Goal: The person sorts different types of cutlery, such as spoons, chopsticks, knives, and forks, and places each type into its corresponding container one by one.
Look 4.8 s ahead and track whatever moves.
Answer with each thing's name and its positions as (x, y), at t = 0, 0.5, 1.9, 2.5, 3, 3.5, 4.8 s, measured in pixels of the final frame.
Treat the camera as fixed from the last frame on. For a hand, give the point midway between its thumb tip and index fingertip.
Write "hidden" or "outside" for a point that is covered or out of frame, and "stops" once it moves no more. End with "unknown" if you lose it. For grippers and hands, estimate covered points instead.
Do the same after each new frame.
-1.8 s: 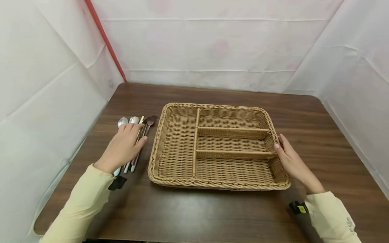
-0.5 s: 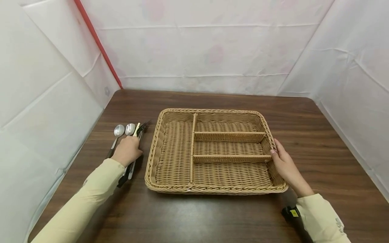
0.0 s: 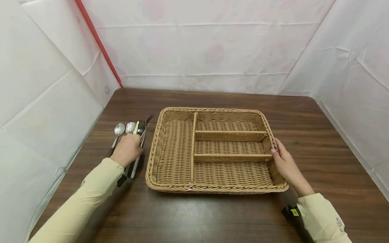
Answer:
purple metal fork: (141, 140) (145, 134) (219, 152) (235, 163) (235, 170) (235, 173) (235, 174)
left hand: (130, 149) (131, 142) (204, 154) (217, 164) (217, 167) (224, 168) (221, 155)

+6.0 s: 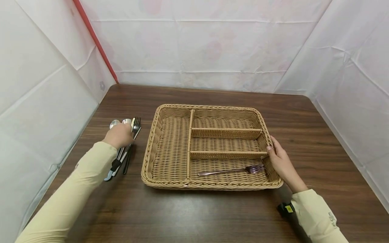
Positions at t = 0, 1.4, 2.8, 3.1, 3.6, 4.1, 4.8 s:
black metal fork: (131, 145) (131, 140) (143, 119) (157, 118) (183, 124) (206, 137) (230, 154)
left hand: (126, 140) (123, 142) (137, 122) (148, 120) (173, 125) (196, 138) (219, 153)

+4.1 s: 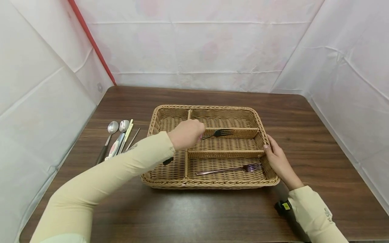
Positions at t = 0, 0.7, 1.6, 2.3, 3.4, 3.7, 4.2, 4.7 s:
black metal fork: (204, 138) (228, 154) (235, 162) (237, 163) (224, 166) stops
left hand: (194, 138) (217, 153) (224, 163) (226, 167) (169, 124) (134, 122) (138, 138) (139, 142)

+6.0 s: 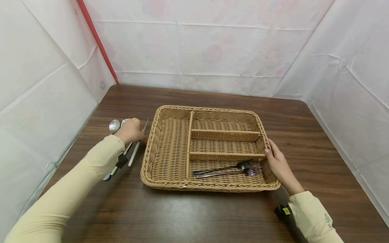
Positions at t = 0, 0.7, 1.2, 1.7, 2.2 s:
white-handled metal chopstick: (139, 143) (136, 130) (162, 119) (179, 121) (204, 126)
left hand: (134, 137) (138, 125) (155, 120) (172, 121) (193, 125)

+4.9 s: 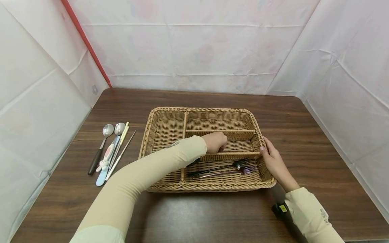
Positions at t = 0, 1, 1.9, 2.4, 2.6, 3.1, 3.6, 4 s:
white-handled metal chopstick: (121, 155) (121, 155) (121, 155) (123, 155) (124, 155) (124, 142) (140, 123) (167, 119)
left hand: (216, 149) (206, 140) (117, 142) unknown

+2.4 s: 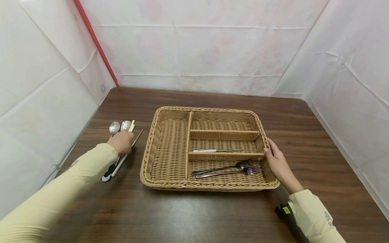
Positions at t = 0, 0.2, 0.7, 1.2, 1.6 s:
white-handled metal chopstick: (129, 151) (130, 151) (130, 139) (146, 120) (173, 117)

